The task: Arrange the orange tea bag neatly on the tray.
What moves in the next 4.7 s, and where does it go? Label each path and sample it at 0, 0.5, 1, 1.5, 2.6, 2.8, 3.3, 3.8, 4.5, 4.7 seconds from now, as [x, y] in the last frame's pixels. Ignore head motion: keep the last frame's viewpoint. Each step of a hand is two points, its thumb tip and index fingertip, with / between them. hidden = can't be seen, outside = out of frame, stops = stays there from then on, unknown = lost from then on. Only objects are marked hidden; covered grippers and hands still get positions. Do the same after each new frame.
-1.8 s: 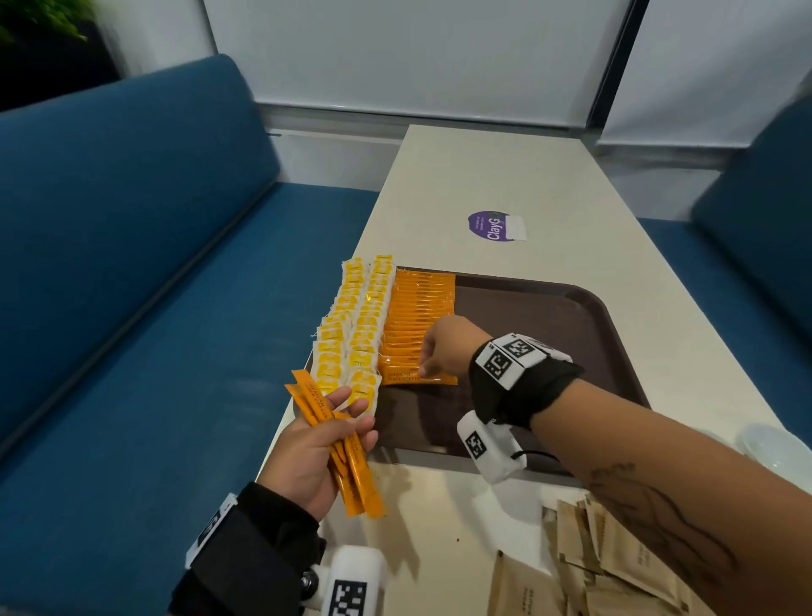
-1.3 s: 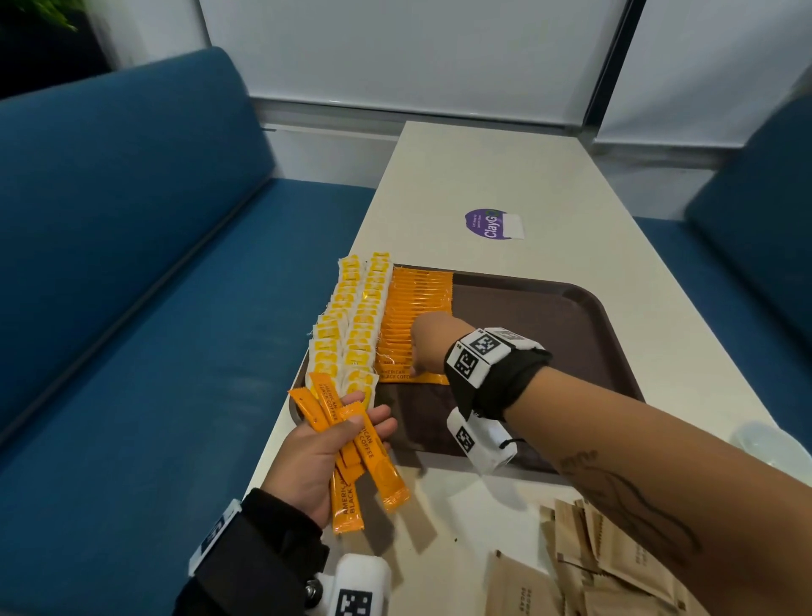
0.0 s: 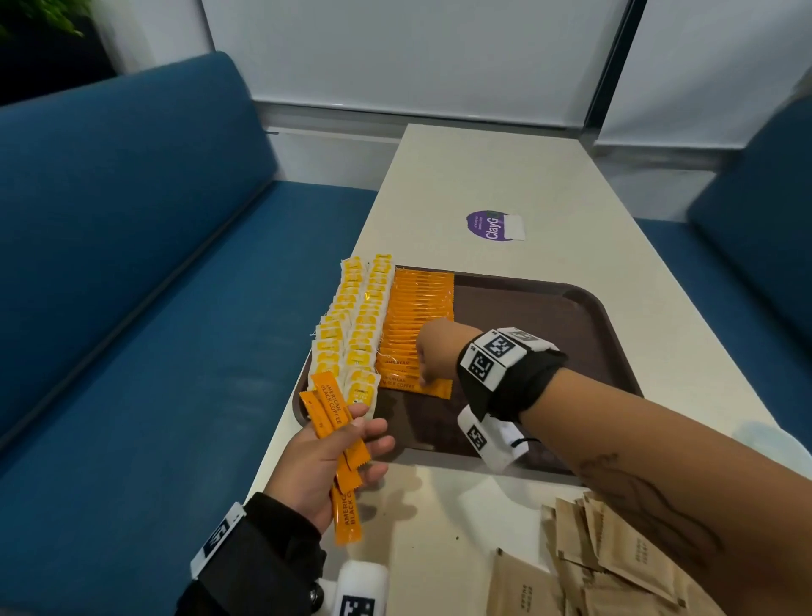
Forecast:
orange stick packet: [343, 419] [363, 412] [360, 395] [432, 394] [413, 382] [415, 391] [416, 393] [413, 384] [418, 393] hidden
orange stick packet: hidden [348, 435] [355, 431] [332, 445] [350, 443] [356, 437] [364, 434] [355, 437] [363, 432] [374, 422]
bunch of orange stick packets: [339, 465] [354, 482] [373, 485] [350, 495] [358, 489] [362, 483] [367, 483] [360, 487] [365, 477] [373, 474]
left hand: [364, 414]/[372, 405] [377, 417]/[390, 401] [378, 402]/[396, 386] [356, 412]/[368, 399] [355, 412]/[379, 402] [359, 411]/[378, 395] [368, 413]/[383, 392] [357, 413]/[372, 395] [365, 420]/[381, 392] [373, 430]/[389, 384]
right hand: [415, 378]/[426, 362] [412, 372]/[431, 360] [378, 428]/[389, 417] [450, 392]/[452, 385] [429, 370]/[430, 366] [424, 381]/[432, 362] [421, 389]/[429, 372] [412, 387]/[420, 370] [407, 384]/[420, 366] [382, 449]/[390, 421]

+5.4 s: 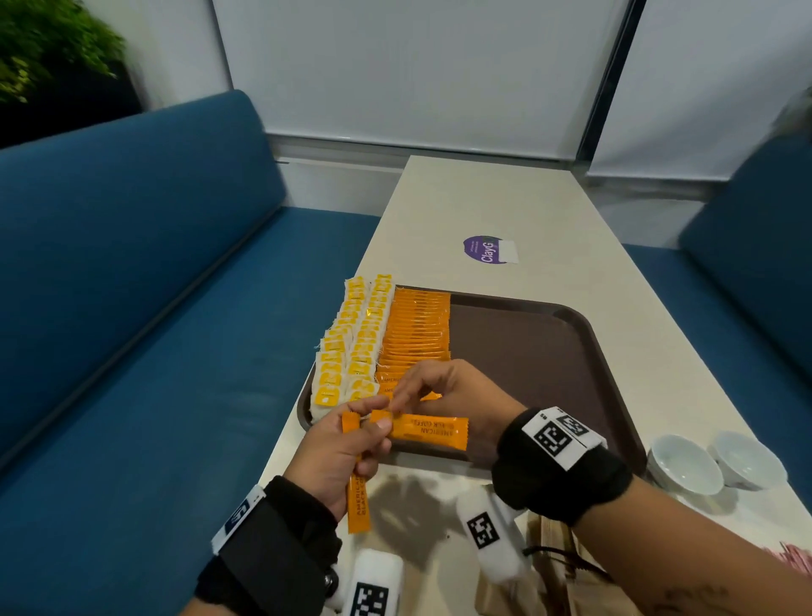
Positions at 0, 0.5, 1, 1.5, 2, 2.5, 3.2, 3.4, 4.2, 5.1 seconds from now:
orange stick packet: [421, 429] [397, 412] [396, 382] [415, 416] [412, 399] [411, 404] [411, 408] [411, 408] [412, 398] [413, 399]
bunch of orange stick packets: [355, 472] [347, 469] [361, 474] [338, 482] stops
left hand: [388, 422]/[390, 401] [375, 413]/[371, 399] [386, 420]/[376, 410] [357, 422]/[357, 413] stops
right hand: [399, 414]/[394, 408] [407, 426]/[411, 413] [399, 376]/[406, 375] [412, 398]/[415, 399] [414, 380]/[418, 387] [406, 387]/[412, 386] [408, 407]/[422, 394] [410, 411]/[423, 394] [411, 402]/[431, 356] [420, 373]/[416, 344]

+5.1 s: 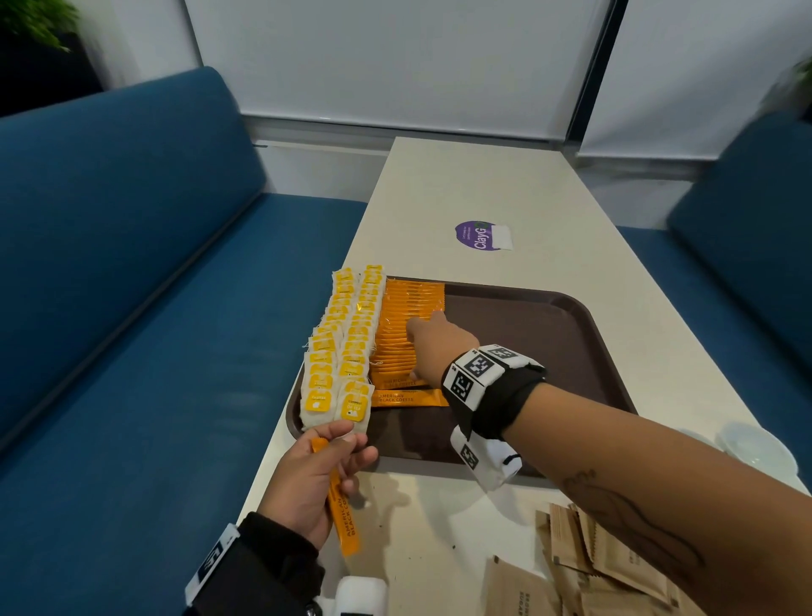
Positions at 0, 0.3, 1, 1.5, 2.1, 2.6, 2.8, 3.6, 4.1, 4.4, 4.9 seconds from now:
bunch of orange stick packets: [336, 498] [335, 498] [339, 498] [336, 501] [342, 493] [366, 447] [389, 446] [418, 412] [406, 405] [404, 404] [399, 397]
left hand: [352, 433]/[354, 423] [352, 433]/[354, 422] [356, 432]/[358, 421] [353, 433]/[357, 424] [330, 412]/[360, 407] [318, 375]/[353, 351] [393, 407]/[407, 389] [373, 456]/[379, 430] [373, 463]/[372, 427] stops
right hand: [416, 371]/[411, 339] [412, 368]/[418, 355] [426, 403]/[429, 394] [417, 404]/[428, 381] [404, 393]/[413, 378] [362, 458]/[373, 448] [394, 459]/[399, 447] [428, 404]/[438, 399] [413, 407]/[434, 384] [413, 403]/[421, 343] [408, 391]/[398, 343]

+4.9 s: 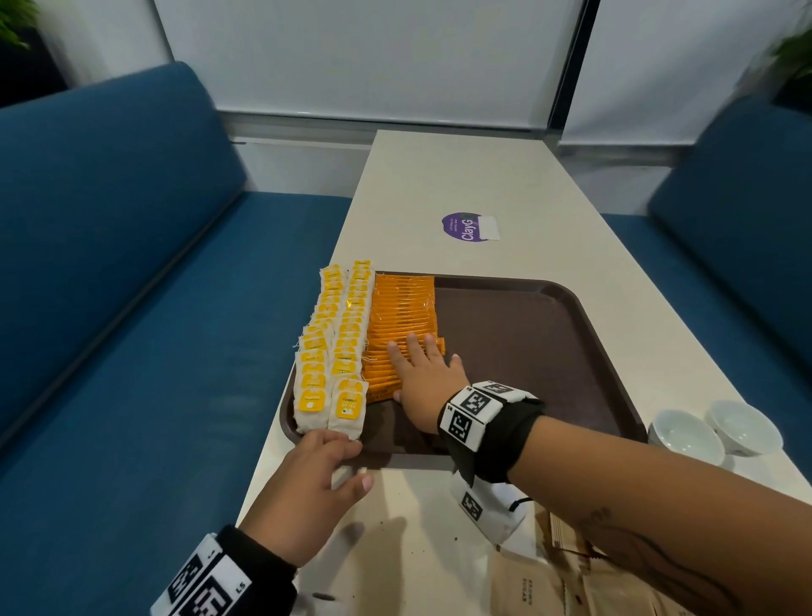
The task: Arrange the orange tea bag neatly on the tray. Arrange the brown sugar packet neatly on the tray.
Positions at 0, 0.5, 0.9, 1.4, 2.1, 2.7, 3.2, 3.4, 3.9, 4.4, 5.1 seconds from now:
pile of brown sugar packets: [590, 573] [590, 573] [590, 573] [590, 573] [590, 573] [601, 574] [590, 583] [583, 578] [526, 578] [554, 596] [549, 602]
few red stirrers: hidden hidden hidden hidden hidden hidden hidden hidden outside [790, 615] [790, 615]
left hand: [371, 460]/[366, 424] [372, 459]/[367, 423] [372, 458]/[367, 424] [373, 462]/[367, 427] [431, 489]/[427, 451] outside/[612, 495] outside/[635, 517] outside/[634, 519] outside/[541, 503] outside/[519, 503] [515, 608]/[518, 464]
right hand: [402, 386]/[390, 338] [387, 391]/[397, 337] [386, 388]/[395, 340] [387, 379]/[436, 326] [510, 316]/[490, 302] outside/[735, 542] outside/[701, 547] outside/[683, 540] outside/[588, 527] outside/[655, 540] outside/[531, 501]

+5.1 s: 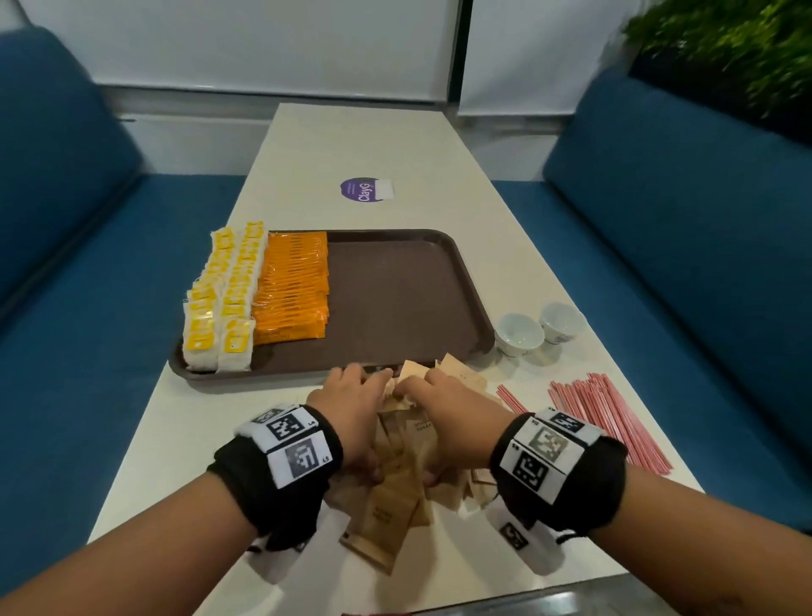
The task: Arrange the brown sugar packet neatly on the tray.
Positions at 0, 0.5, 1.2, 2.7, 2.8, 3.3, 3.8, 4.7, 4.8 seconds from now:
pile of brown sugar packets: [403, 460] [398, 440] [413, 419] stops
stack of brown sugar packets: hidden [387, 381] [376, 369] [312, 375] [307, 374] [304, 373] [298, 356] [279, 343] [280, 345]
brown sugar packet: hidden hidden [429, 342] [429, 347] [428, 348] [400, 314] [378, 230] [345, 239] [344, 238]
left hand: [381, 473]/[388, 369] [382, 427]/[365, 366] [378, 389]/[368, 350] [318, 353]/[315, 330] [314, 354]/[312, 330] [320, 345]/[307, 325] [307, 328]/[301, 315] [287, 339]/[293, 326] [286, 334]/[293, 327]
right hand: [421, 476]/[394, 392] [406, 423]/[398, 379] [382, 390]/[385, 355] [420, 336]/[430, 320] [412, 346]/[433, 324] [401, 303]/[399, 298] [379, 236]/[384, 231] [346, 237]/[360, 238] [346, 236]/[360, 237]

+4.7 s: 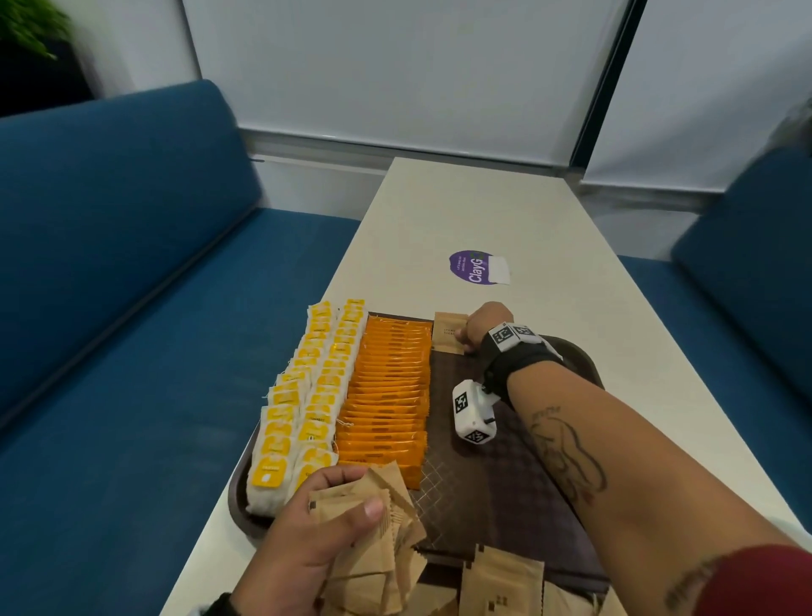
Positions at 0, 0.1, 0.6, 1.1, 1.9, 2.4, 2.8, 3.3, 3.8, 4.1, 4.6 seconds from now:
stack of brown sugar packets: [369, 539] [369, 540] [371, 543] [380, 567] [366, 556] [366, 555] [366, 559] [392, 562] [377, 591] [369, 573] [371, 556]
brown sugar packet: hidden hidden hidden [412, 494] [481, 338] [450, 341] stops
brown sugar packet: hidden hidden hidden hidden hidden hidden hidden [425, 515] [433, 508] [466, 404] [456, 343]
left hand: [390, 578]/[385, 481] [389, 565]/[384, 481] [379, 522]/[377, 462] [411, 556]/[388, 477] [378, 528]/[374, 471] [379, 532]/[375, 478] [379, 539]/[372, 481] [403, 533]/[395, 472] [393, 561]/[386, 487] [385, 545]/[382, 477] [396, 524]/[386, 469]
right hand: [453, 329]/[471, 336] [453, 328]/[472, 336] [451, 345]/[454, 343] [427, 480]/[435, 491] [490, 334]/[484, 329] [457, 336]/[460, 326] [456, 325]/[455, 333] [427, 457]/[434, 453] [443, 486]/[449, 497] [482, 387]/[482, 401] [471, 345]/[470, 335]

